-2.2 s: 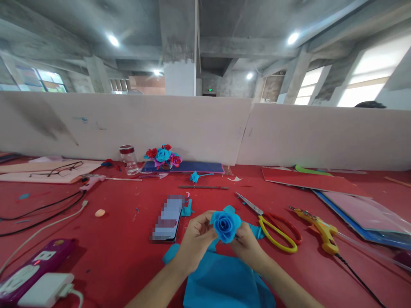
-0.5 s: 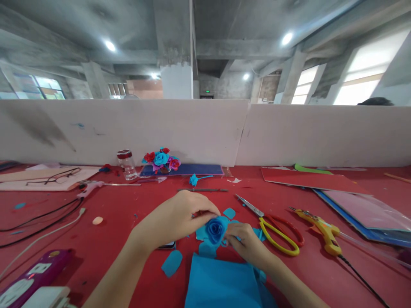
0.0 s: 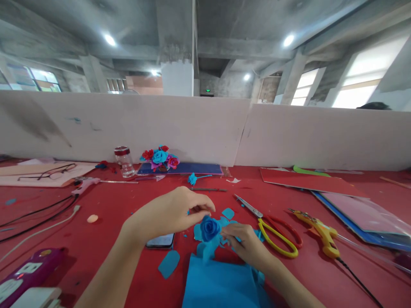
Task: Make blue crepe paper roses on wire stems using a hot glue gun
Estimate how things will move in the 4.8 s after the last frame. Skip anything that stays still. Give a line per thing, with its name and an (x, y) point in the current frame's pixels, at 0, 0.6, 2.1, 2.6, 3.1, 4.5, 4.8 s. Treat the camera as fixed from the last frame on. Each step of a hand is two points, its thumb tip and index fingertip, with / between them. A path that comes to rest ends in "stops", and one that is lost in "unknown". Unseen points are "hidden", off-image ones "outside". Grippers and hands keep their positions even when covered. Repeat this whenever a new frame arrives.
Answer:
blue crepe paper rose on wire stem: (209, 228) (240, 191) (231, 202) (235, 208) (236, 218) (233, 220) (232, 220)
yellow hot glue gun: (319, 228) (319, 228) hidden (329, 221) (287, 243) (272, 239) (275, 239)
left hand: (208, 212)/(219, 215) (226, 219)/(233, 216) (222, 220)/(222, 226) (223, 223)/(223, 226) (215, 231)/(220, 226) (212, 237)/(222, 228) (212, 237)/(222, 227)
right hand: (226, 234)/(220, 243) (227, 226)/(226, 237) unknown

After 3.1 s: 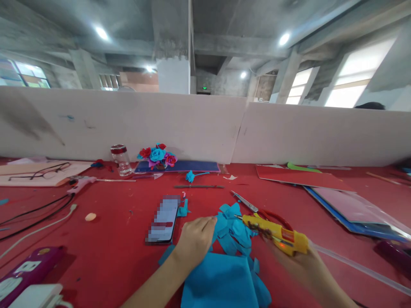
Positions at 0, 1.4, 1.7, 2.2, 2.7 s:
yellow hot glue gun: (279, 234) (265, 231) (268, 230) (265, 231) (264, 230)
right hand: (268, 240)/(265, 239) (258, 236)/(252, 236) (263, 235)/(258, 233) (262, 236)/(263, 243) (261, 235)/(259, 240)

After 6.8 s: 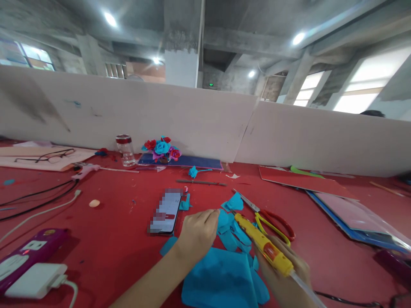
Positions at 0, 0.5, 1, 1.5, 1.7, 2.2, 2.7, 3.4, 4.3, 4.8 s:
blue crepe paper rose on wire stem: (234, 203) (232, 201) (225, 195) (222, 193) (222, 194) (228, 201) (231, 204) stops
yellow hot glue gun: (263, 244) (280, 241) (297, 238) (313, 235) stops
blue crepe paper petal: hidden hidden hidden hidden (205, 238) (243, 206) (244, 201) (236, 204) (234, 203) (232, 201)
left hand: (216, 216)/(220, 213) (213, 212)/(217, 211) (206, 206)/(211, 205) (203, 203)/(208, 203) (203, 204)/(208, 204) (204, 213)/(215, 207) (207, 216)/(216, 210) (209, 217)/(217, 209) stops

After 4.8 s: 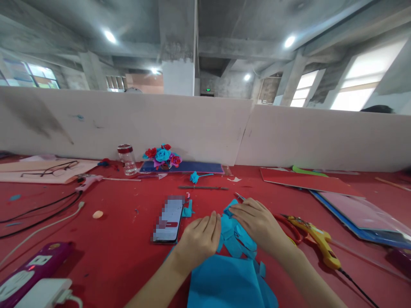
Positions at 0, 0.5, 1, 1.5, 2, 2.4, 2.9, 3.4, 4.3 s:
blue crepe paper rose on wire stem: (232, 210) (232, 212) (233, 200) (234, 204) (236, 212) (247, 229) (248, 226) (250, 225) (252, 224)
left hand: (213, 226)/(221, 217) (215, 228)/(222, 220) (215, 212)/(218, 212) (228, 220)/(226, 221) (229, 223)/(227, 224) (230, 226)/(229, 227) stops
right hand: (235, 217)/(228, 215) (235, 217)/(229, 214) (270, 194)/(267, 194) (231, 220)/(238, 225) unknown

